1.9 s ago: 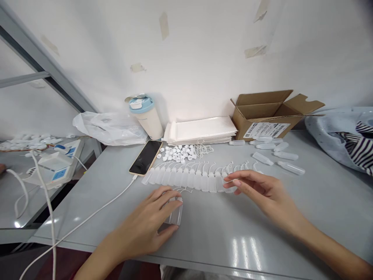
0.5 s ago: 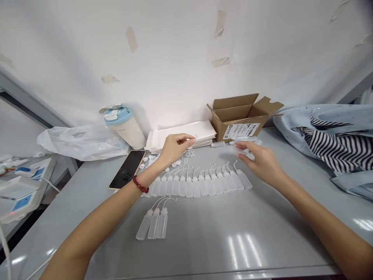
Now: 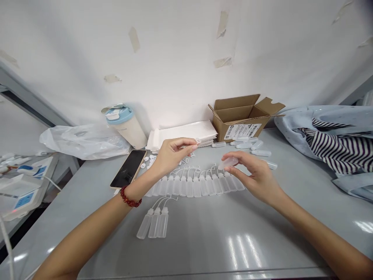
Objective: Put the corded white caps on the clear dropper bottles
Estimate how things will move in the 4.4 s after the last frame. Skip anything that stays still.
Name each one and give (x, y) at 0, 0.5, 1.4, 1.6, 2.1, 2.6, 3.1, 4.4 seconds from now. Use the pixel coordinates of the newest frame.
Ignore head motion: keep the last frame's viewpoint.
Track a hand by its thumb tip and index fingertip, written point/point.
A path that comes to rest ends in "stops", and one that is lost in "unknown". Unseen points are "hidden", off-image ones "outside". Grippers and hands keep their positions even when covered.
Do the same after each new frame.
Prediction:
clear dropper bottle: (229, 163) (220, 177) (217, 191) (218, 191) (220, 187) (222, 189) (218, 196) (175, 228)
corded white cap: (198, 142) (209, 174) (208, 188) (209, 188) (213, 180) (216, 182) (216, 184) (175, 212)
left hand: (198, 146)/(199, 146) (209, 175)/(210, 181) (211, 191)/(213, 188) (209, 191)/(212, 186) (205, 195)/(217, 184) (205, 195)/(221, 187) (218, 208)/(221, 185) (167, 235)/(179, 212)
right hand: (227, 167)/(223, 159) (222, 181)/(228, 179) (216, 198)/(211, 180) (215, 198)/(210, 181) (216, 190)/(217, 180) (216, 192)/(220, 186) (213, 195)/(223, 184) (207, 199)/(202, 191)

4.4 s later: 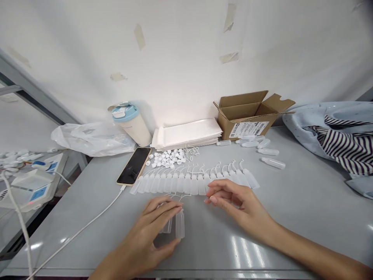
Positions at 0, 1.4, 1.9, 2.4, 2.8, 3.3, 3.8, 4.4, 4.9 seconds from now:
clear dropper bottle: (224, 143) (224, 143) (224, 143) (223, 142) (223, 154) (208, 183) (208, 189) (210, 195) (210, 195)
corded white cap: hidden hidden (195, 167) (189, 164) (191, 176) (201, 184) (202, 188) (209, 182) (212, 181)
left hand: (172, 231)/(184, 209) (187, 176)/(193, 175) (196, 170)/(197, 174) (192, 164)/(190, 171) (188, 174)/(187, 185) (194, 184)/(192, 196) (196, 185)/(197, 200) (202, 200)/(208, 187) (204, 201)/(210, 186)
right hand: (212, 197)/(207, 189) (227, 165)/(227, 168) (252, 146)/(246, 146) (233, 145)/(221, 145) (225, 157)/(216, 151) (215, 186)/(205, 177) (214, 193)/(202, 183) (210, 193)/(199, 184) (211, 192)/(198, 174)

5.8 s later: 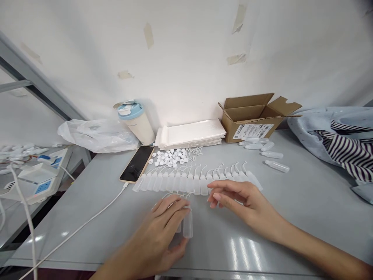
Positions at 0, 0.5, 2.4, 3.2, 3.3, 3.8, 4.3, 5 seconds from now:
clear dropper bottle: (277, 166) (277, 166) (275, 167) (216, 195) (216, 195) (217, 193) (218, 198) (208, 218)
corded white cap: hidden hidden hidden (207, 187) (207, 188) (210, 188) (213, 186) (208, 201)
left hand: (182, 231)/(191, 213) (178, 238)/(192, 220) unknown
right hand: (215, 194)/(206, 190) (215, 190)/(209, 192) (272, 169)/(274, 167) (217, 201)/(208, 191) (217, 202)/(208, 189) (219, 198)/(211, 187) (219, 195)/(212, 187) (223, 186)/(221, 188)

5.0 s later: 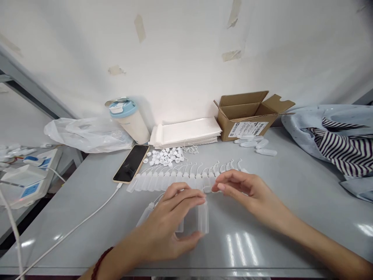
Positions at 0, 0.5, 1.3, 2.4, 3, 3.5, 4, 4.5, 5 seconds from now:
clear dropper bottle: (203, 217) (189, 220) (186, 219) (187, 219) (187, 219) (187, 219) (187, 219) (187, 219) hidden
clear dropper bottle: (266, 152) (266, 152) (266, 152) (265, 149) (250, 156) (212, 198) (211, 200) (211, 202) (212, 198)
corded white cap: (203, 199) (189, 205) (188, 202) (188, 204) (188, 204) (188, 204) (188, 204) hidden hidden
corded white cap: hidden hidden hidden (185, 150) (173, 154) (197, 189) (196, 191) (201, 195) (205, 195)
left hand: (197, 228)/(205, 202) (184, 228)/(194, 212) (185, 227)/(192, 206) (180, 156)/(182, 160) (173, 154)/(173, 154) (196, 182)/(196, 188) (196, 187)/(196, 189) (199, 192)/(201, 192) (201, 202)/(210, 189)
right hand: (217, 184)/(216, 186) (221, 179)/(220, 186) (232, 166)/(231, 173) (264, 150)/(255, 146) (249, 159)/(242, 154) (220, 206)/(204, 186) (218, 208)/(201, 193) (218, 208)/(202, 197) (218, 204)/(205, 193)

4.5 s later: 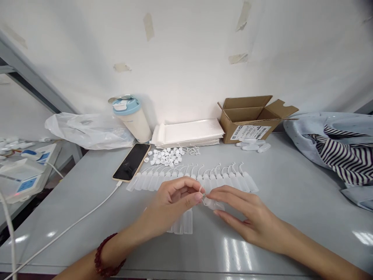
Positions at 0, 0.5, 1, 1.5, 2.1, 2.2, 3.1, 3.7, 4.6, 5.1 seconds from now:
clear dropper bottle: (214, 205) (216, 201) (217, 199) (213, 201) (210, 219) (206, 226) (199, 226) (198, 226) (198, 223) (198, 223)
corded white cap: (203, 198) (208, 197) (209, 193) (211, 192) (207, 202) hidden hidden hidden (197, 209) (197, 209)
left hand: (202, 194)/(204, 194) (204, 205)/(213, 191) (200, 205)/(210, 201) (209, 210)/(214, 198) (209, 223)/(213, 211) (206, 235)/(210, 218) (194, 235)/(200, 223) (192, 230)/(198, 222) (186, 161)/(190, 164) (197, 153)/(201, 158)
right hand: (220, 212)/(205, 200) (221, 208)/(208, 196) (220, 204)/(212, 194) (217, 206)/(212, 196) (208, 211)/(207, 208) (207, 216)/(207, 216) (217, 204)/(214, 211) (216, 201)/(213, 208) (252, 149)/(247, 145) (254, 150)/(248, 147)

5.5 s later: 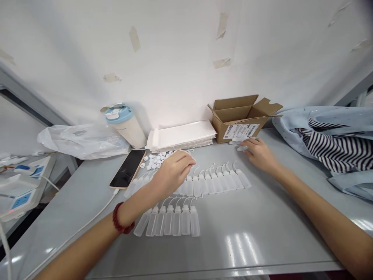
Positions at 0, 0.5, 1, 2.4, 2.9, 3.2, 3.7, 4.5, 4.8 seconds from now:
clear dropper bottle: (242, 148) (237, 149) (197, 204) (197, 207) (201, 213) (202, 211) (203, 215) (201, 221) (203, 228)
corded white cap: (194, 163) (181, 175) (193, 194) (205, 191) (205, 194) (206, 196) (207, 201) (204, 207) (204, 213)
left hand: (189, 163)/(195, 167) (178, 177)/(183, 179) (187, 192)/(195, 192) (206, 220)/(207, 198) (208, 220)/(211, 204) (210, 226)/(209, 198) (209, 224)/(210, 204) (209, 232)/(209, 210) (208, 239)/(207, 222)
right hand: (246, 149)/(238, 146) (239, 151)/(233, 146) (210, 210)/(200, 191) (210, 207)/(197, 193) (207, 214)/(191, 198) (209, 214)/(192, 204) (206, 216)/(203, 212) (209, 207)/(207, 212) (213, 194)/(209, 195)

